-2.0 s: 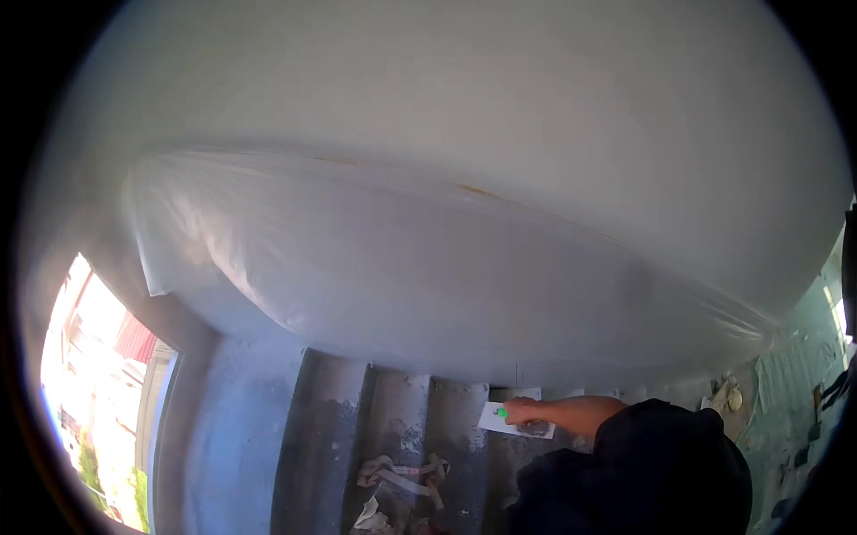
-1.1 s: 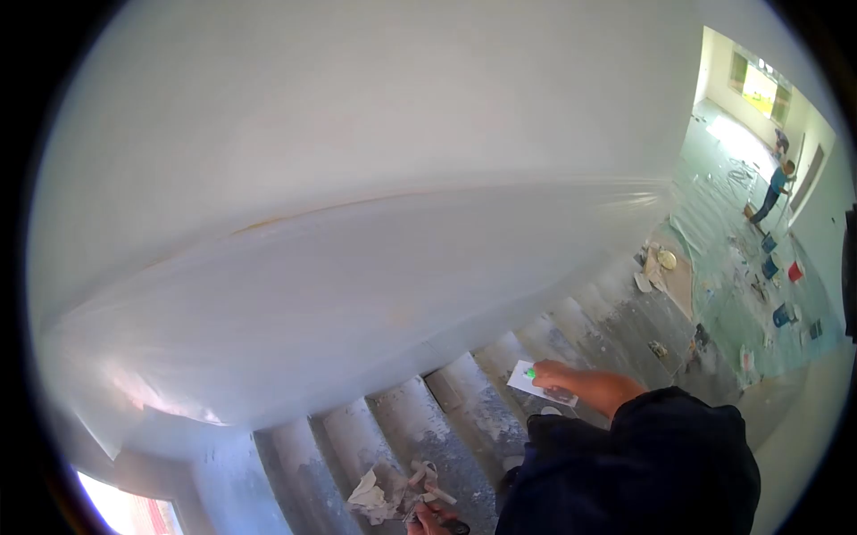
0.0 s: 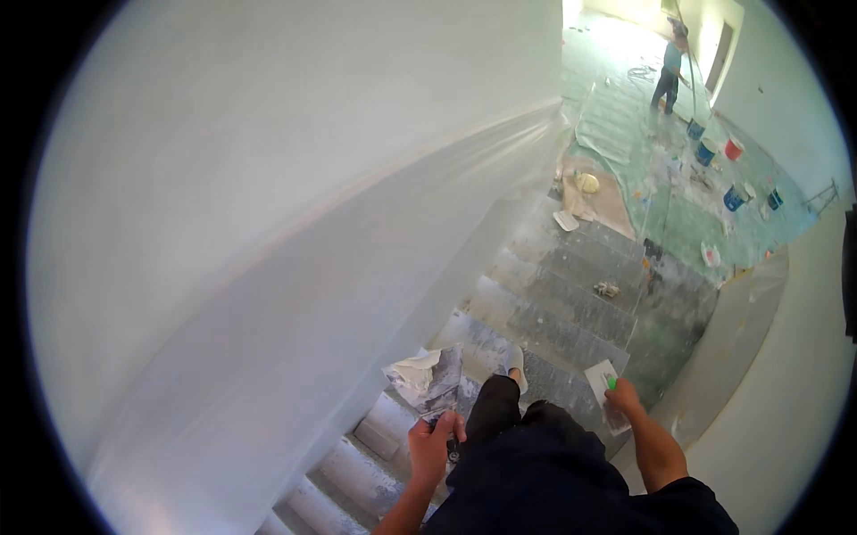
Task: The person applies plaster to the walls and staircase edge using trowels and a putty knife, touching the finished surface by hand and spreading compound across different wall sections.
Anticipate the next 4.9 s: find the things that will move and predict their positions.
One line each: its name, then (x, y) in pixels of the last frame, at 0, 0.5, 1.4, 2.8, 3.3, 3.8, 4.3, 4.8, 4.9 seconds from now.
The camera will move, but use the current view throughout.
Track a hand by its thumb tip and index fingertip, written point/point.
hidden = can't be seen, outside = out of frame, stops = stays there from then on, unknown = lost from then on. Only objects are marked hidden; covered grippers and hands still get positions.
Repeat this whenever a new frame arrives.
plastering trowel with green handle: (609, 397) (553, 256) (522, 265) (506, 265) (511, 260) (482, 197) (433, 154) stops
putty knife with black handle: (433, 388) (437, 272) (446, 265) (453, 246) (454, 247) (431, 271) stops
left hand: (449, 413)/(459, 420) (456, 293)/(462, 297) (467, 278)/(472, 280) (474, 271)/(469, 268) (468, 275)/(462, 274) (448, 281)/(457, 287) (449, 279)/(460, 282) stops
right hand: (608, 392)/(614, 388) (555, 246)/(563, 245) (523, 249)/(521, 260) (502, 244)/(507, 256) (505, 244)/(511, 253) (495, 201)/(494, 197) (442, 160)/(445, 151) stops

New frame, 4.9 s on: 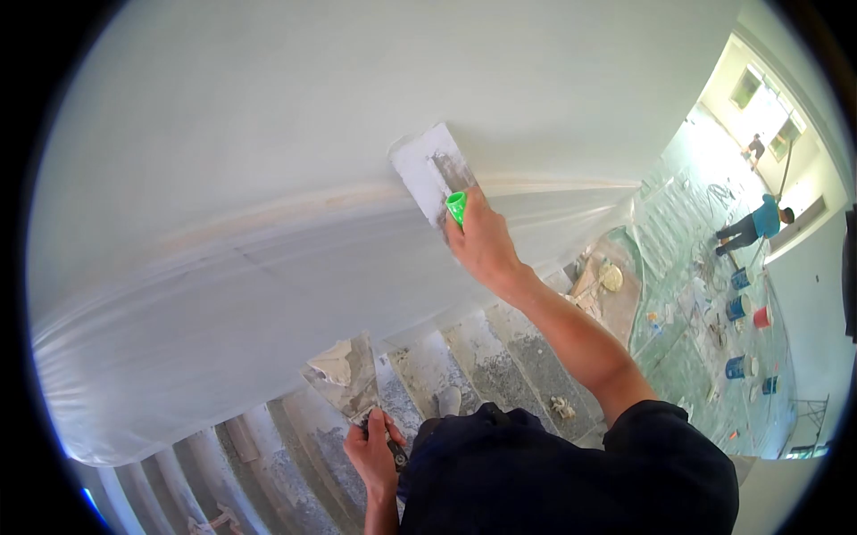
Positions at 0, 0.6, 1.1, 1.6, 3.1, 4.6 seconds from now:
plastering trowel with green handle: (441, 190) (439, 210) (435, 239) (434, 191) (401, 232) (406, 208)
right hand: (452, 216)/(467, 201) (448, 214)/(456, 218) (441, 245)/(455, 246) (444, 221)/(457, 208) (404, 236)/(422, 240) (407, 206)/(420, 214)

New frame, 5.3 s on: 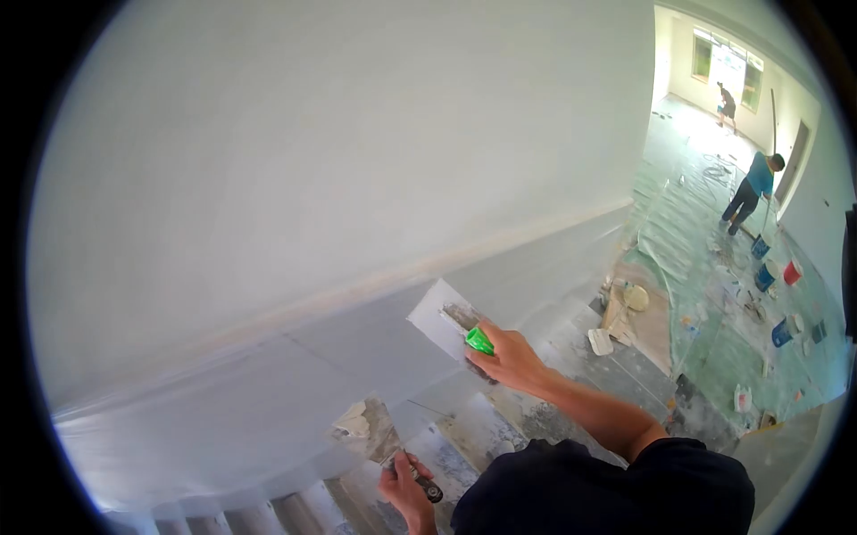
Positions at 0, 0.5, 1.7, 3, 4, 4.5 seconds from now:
plastering trowel with green handle: (462, 332) (476, 421) (441, 471) (304, 312) (341, 297) (299, 319)
putty knife with black handle: (372, 432) (371, 433) (375, 426) (342, 457) (342, 450) (339, 450)
left hand: (396, 453)/(412, 463) (403, 454)/(414, 462) (409, 460)/(408, 458) (371, 476)/(380, 479) stops
right hand: (469, 352)/(479, 339) (482, 399)/(477, 401) (425, 443)/(433, 451) (320, 340)/(322, 326) (353, 327)/(350, 305) (307, 336)/(316, 320)

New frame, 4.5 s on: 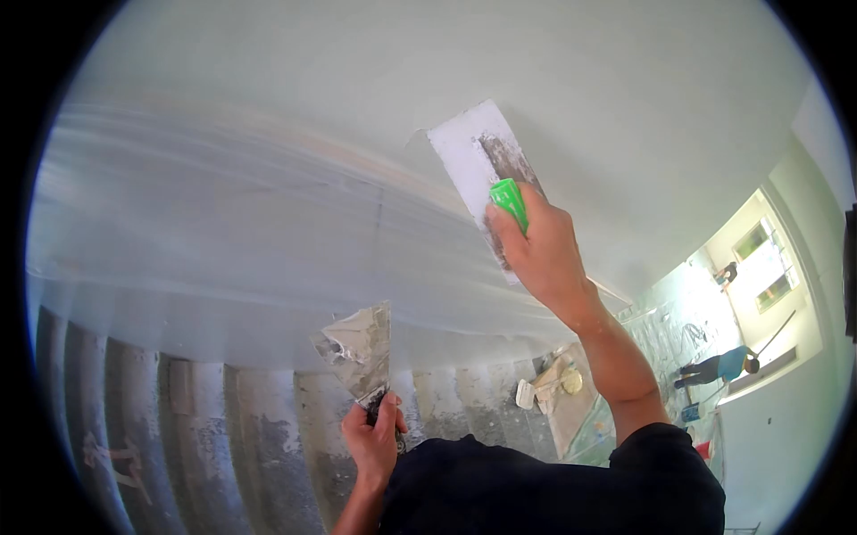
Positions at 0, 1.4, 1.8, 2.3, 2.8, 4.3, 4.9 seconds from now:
plastering trowel with green handle: (494, 190) (548, 170) (539, 143) (538, 147) (569, 165) (543, 174) (535, 192)
right hand: (495, 211)/(507, 204) (529, 225)/(531, 190) (534, 200)/(536, 188) (525, 197)/(538, 195) (552, 222)/(558, 197) (518, 216)/(534, 206) (513, 225)/(530, 222)

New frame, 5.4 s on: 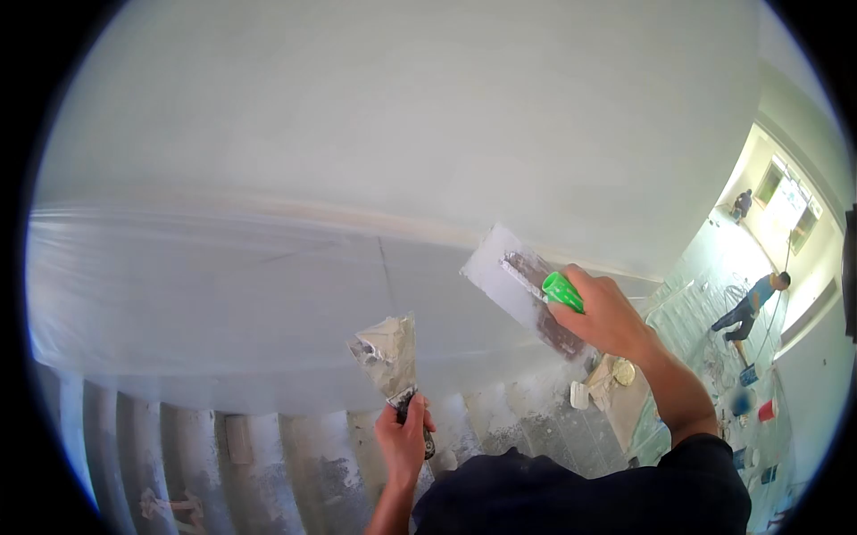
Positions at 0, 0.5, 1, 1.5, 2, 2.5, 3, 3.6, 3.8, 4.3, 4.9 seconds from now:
plastering trowel with green handle: (536, 294) (485, 427) (460, 419) (454, 416) (453, 406) (371, 226) (359, 208) (400, 225) (425, 230) (366, 203) (362, 226)
putty knife with black handle: (391, 361) (394, 356) (392, 358) (395, 356) (378, 364) (377, 385) (378, 386) (385, 385) (380, 383) (371, 383) (367, 380)
left hand: (418, 398)/(424, 408) (415, 399)/(415, 412) (413, 400)/(416, 411) (414, 399)/(412, 410) (396, 403)/(397, 413) (393, 415)/(402, 423) (390, 409)/(399, 417) (391, 402)/(396, 406) (387, 403)/(392, 407) stops
right hand: (553, 304)/(565, 291) (494, 393)/(491, 410) (469, 384)/(470, 403) (459, 382)/(467, 401) (461, 374)/(470, 387) (386, 266)/(392, 245) (362, 243)/(373, 228) (401, 258)/(410, 242) (424, 259)/(435, 248) (367, 211)/(382, 209) (361, 247)/(373, 238)

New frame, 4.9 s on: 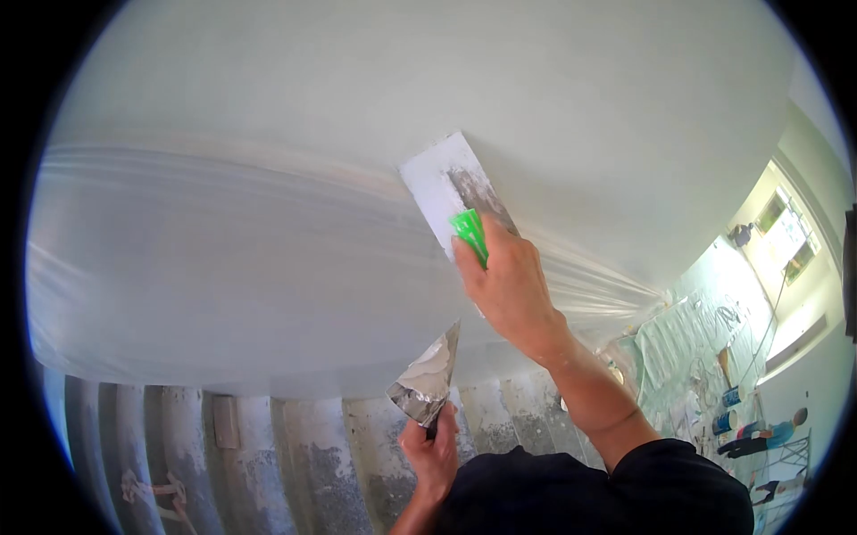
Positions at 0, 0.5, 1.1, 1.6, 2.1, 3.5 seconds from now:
plastering trowel with green handle: (463, 218) (561, 225) (537, 204) (524, 177) (598, 275) (606, 257)
putty knife with black handle: (426, 384) (424, 382) (418, 386) (416, 390) (399, 386) (394, 384)
left hand: (446, 408)/(447, 412) (447, 410)/(456, 415) (443, 409)/(454, 419) (441, 415)/(452, 423) (419, 426)/(430, 442) (435, 423)/(447, 434)
right hand: (461, 242)/(473, 233) (579, 249)/(584, 244) (534, 231)/(540, 213) (517, 216)/(525, 194) (625, 262)/(612, 275) (607, 270)/(610, 272)

